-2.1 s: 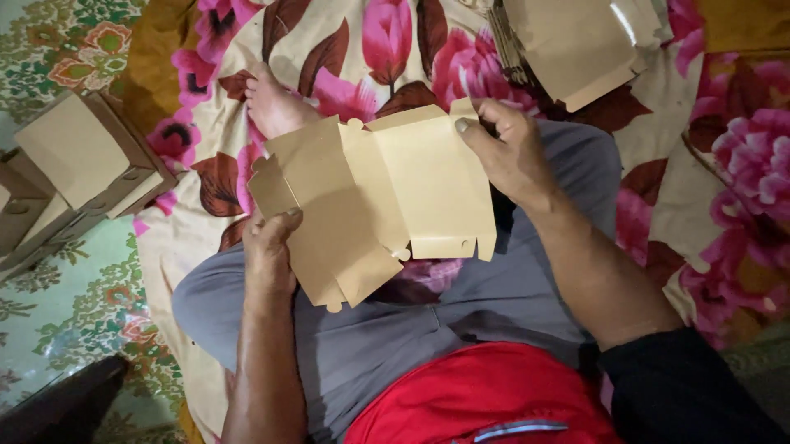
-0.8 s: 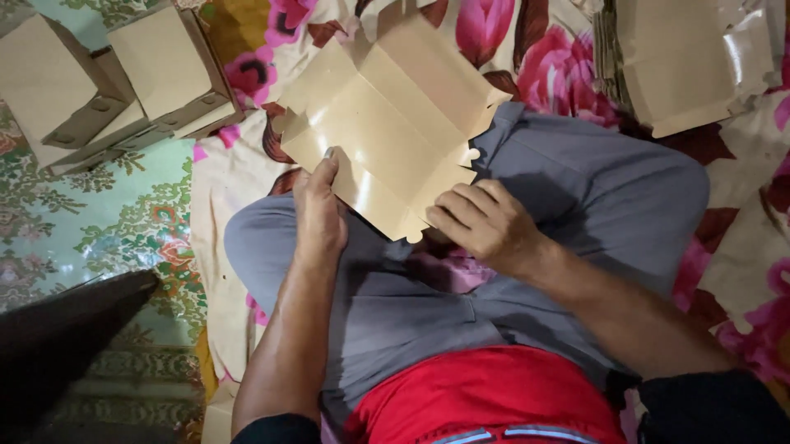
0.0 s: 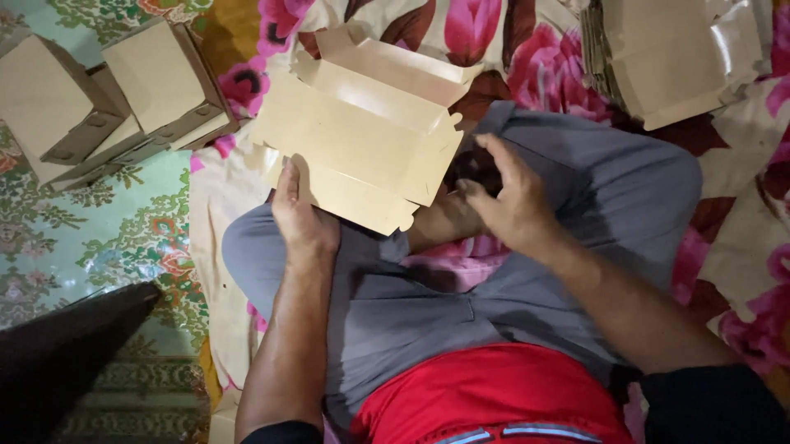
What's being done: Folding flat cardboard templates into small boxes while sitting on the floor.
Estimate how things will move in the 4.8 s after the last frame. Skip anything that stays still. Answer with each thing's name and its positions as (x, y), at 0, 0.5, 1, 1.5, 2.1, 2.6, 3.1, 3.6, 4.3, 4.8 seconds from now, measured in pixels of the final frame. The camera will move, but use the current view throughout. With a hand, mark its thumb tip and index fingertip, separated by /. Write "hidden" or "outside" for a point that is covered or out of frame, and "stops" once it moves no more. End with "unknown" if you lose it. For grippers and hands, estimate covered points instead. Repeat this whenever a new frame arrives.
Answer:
brown cardboard box template: (365, 133) (412, 136) (443, 115) (487, 127) (530, 91) (501, 85) (408, 160) (308, 203) (432, 100) (431, 134)
left hand: (283, 160)/(296, 148) (310, 204)/(310, 179) (328, 181)/(327, 174) (383, 209)/(363, 168) (374, 191)/(361, 161) (396, 177)/(390, 155) (290, 154)/(305, 150) (174, 208)/(219, 182) (406, 217)/(289, 232) (345, 160)/(238, 94)
right hand: (461, 188)/(476, 142) (519, 120)/(498, 133) (540, 126)/(528, 137) (591, 108)/(581, 123) (626, 100)/(610, 89) (594, 111)/(585, 99) (506, 157)/(501, 144) (486, 299)/(467, 275) (519, 163)/(510, 147) (497, 178)/(499, 199)

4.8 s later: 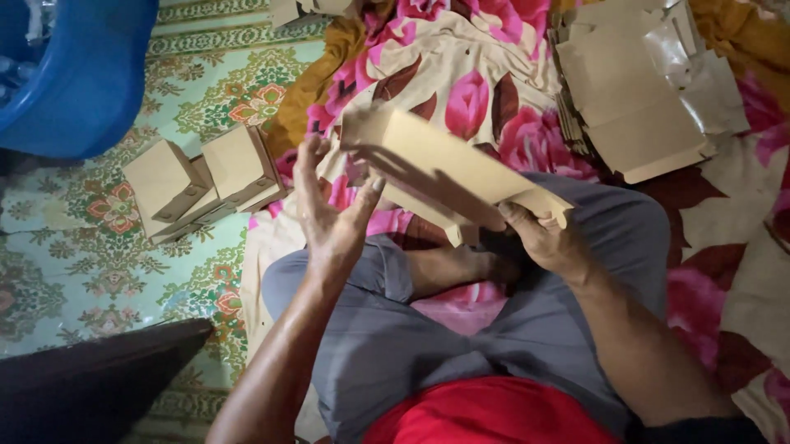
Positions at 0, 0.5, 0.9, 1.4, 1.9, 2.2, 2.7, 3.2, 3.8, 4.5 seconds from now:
brown cardboard box template: (447, 170) (407, 188) (429, 209) (422, 217) (415, 224) (402, 209) (410, 213) (406, 210) (413, 208) (415, 209)
left hand: (380, 181)/(316, 136) (359, 198)/(379, 170) (402, 204)/(415, 207) (424, 291)/(410, 270) (394, 244)/(402, 251) (399, 239)/(404, 247) (409, 247)/(416, 256) (417, 252)/(422, 267) (443, 271)/(446, 274) (432, 257)/(441, 268)
right hand: (499, 202)/(504, 221) (508, 194)/(539, 153) (478, 240)/(474, 222) (486, 230)/(473, 220) (465, 249)/(455, 239) (445, 276)/(442, 255) (427, 277)/(425, 258) (442, 270)/(446, 266) (454, 252)/(457, 248) (464, 235)/(475, 244)

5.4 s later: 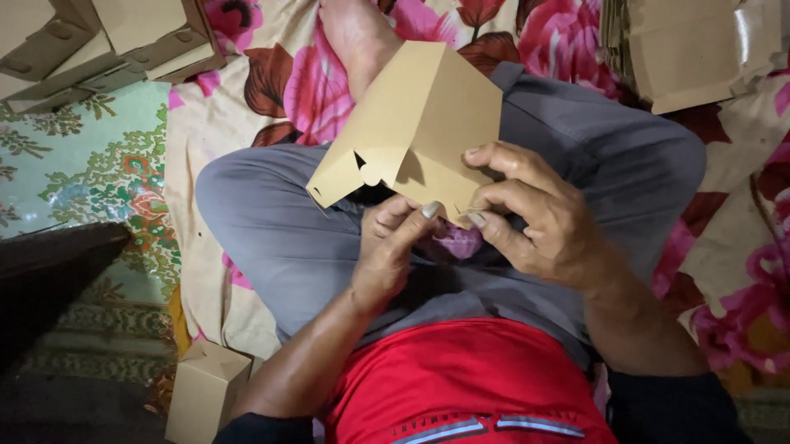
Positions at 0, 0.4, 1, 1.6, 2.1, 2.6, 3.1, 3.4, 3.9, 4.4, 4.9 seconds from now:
brown cardboard box template: (415, 127) (410, 127) (407, 127) (408, 123) (412, 123) (404, 125) (402, 131) (394, 132) (398, 133) (401, 134) (423, 150)
left hand: (429, 202)/(433, 212) (435, 208)/(439, 210) (422, 204)/(427, 206) (421, 205)/(428, 200) (418, 200)/(429, 194) (429, 210)/(432, 202) (426, 208)/(427, 206) (444, 217)/(436, 204) (446, 225)/(435, 206) (451, 233)/(438, 209) (423, 236)/(414, 185)
right hand: (473, 209)/(472, 203) (472, 206)/(478, 203) (469, 204)/(473, 188) (458, 195)/(455, 190) (455, 190)/(452, 190) (445, 197)/(451, 179) (458, 197)/(449, 186) (453, 195)/(445, 186) (456, 195)/(446, 187) (461, 193)/(448, 185) (532, 133)/(525, 118)

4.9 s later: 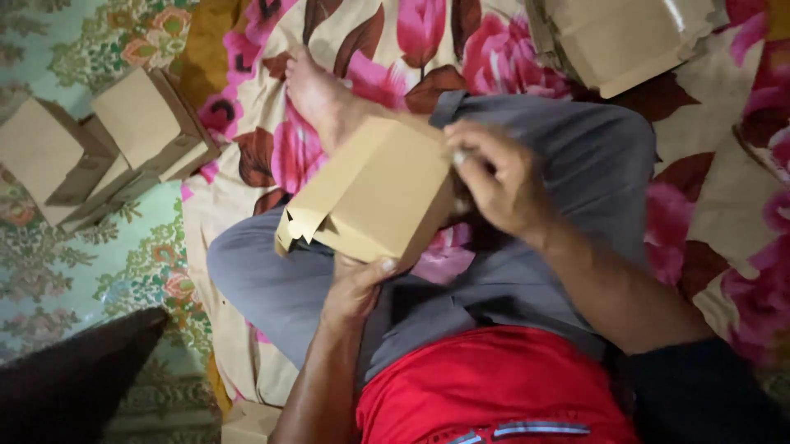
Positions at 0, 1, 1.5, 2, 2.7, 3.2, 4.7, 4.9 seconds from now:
brown cardboard box template: (373, 191) (432, 178) (481, 82) (372, 207) (357, 203) (353, 202) (347, 203) (346, 203)
left hand: (397, 265)/(381, 221) (389, 270)/(382, 227) (383, 243)/(340, 210) (398, 261)/(390, 247) (366, 247)/(362, 235) (391, 244)/(389, 241) (366, 234)/(364, 227) (370, 235)/(373, 234)
right hand: (455, 156)/(446, 145) (500, 132)/(489, 114) (468, 208)/(454, 198) (402, 263)/(409, 252) (441, 211)/(436, 208) (425, 235)/(419, 224) (423, 219)/(422, 215) (420, 225)/(417, 218)

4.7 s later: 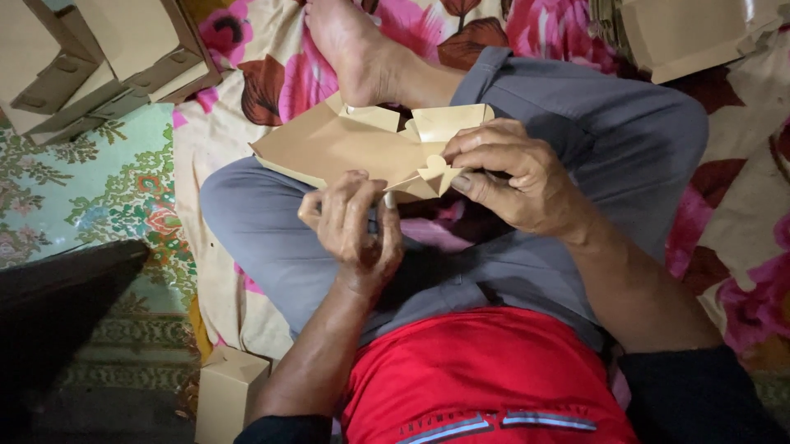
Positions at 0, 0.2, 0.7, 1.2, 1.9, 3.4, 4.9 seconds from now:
brown cardboard box template: (370, 150) (369, 150) (375, 152) (365, 153) (354, 158) (393, 164) (394, 165)
left hand: (388, 189)/(387, 181) (393, 191)/(395, 191) (376, 186)/(382, 185) (385, 182)/(385, 178) (381, 182)/(378, 177) (404, 183)/(412, 191) (410, 180)/(417, 185)
right hand: (453, 181)/(452, 176) (449, 187)/(447, 179) (454, 183)/(452, 177) (436, 182)/(431, 170) (410, 205)/(408, 175) (442, 181)/(422, 175) (437, 182)/(430, 174)

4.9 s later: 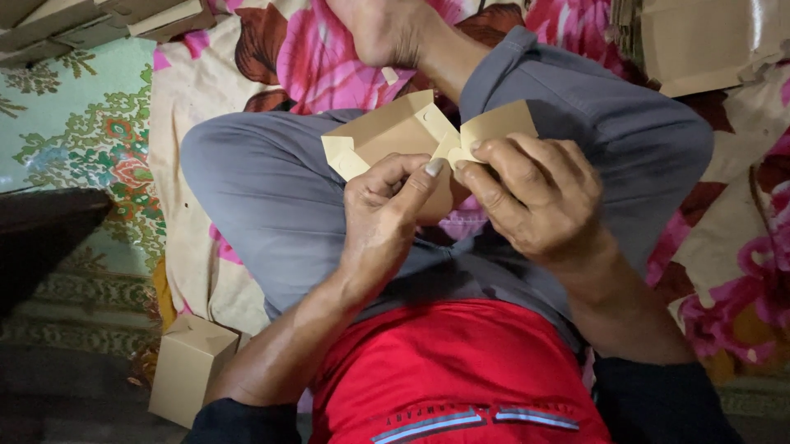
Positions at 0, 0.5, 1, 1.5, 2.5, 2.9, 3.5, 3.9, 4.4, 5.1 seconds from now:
left hand: (439, 164)/(445, 172) (448, 168)/(454, 177) (442, 180)/(451, 168) (432, 171)/(442, 153) (430, 171)/(439, 166) (433, 167)/(441, 161) (437, 172)/(442, 160) (441, 174)/(447, 162) (443, 181)/(446, 177) (433, 169)/(439, 170)
right hand: (476, 173)/(466, 162) (482, 171)/(474, 167) (475, 175)/(469, 169) (471, 158)/(473, 147) (477, 154)/(472, 149) (475, 155)/(473, 157) (482, 163)/(480, 164) (481, 161)/(478, 161) (473, 159)/(463, 162) (476, 153)/(468, 154)

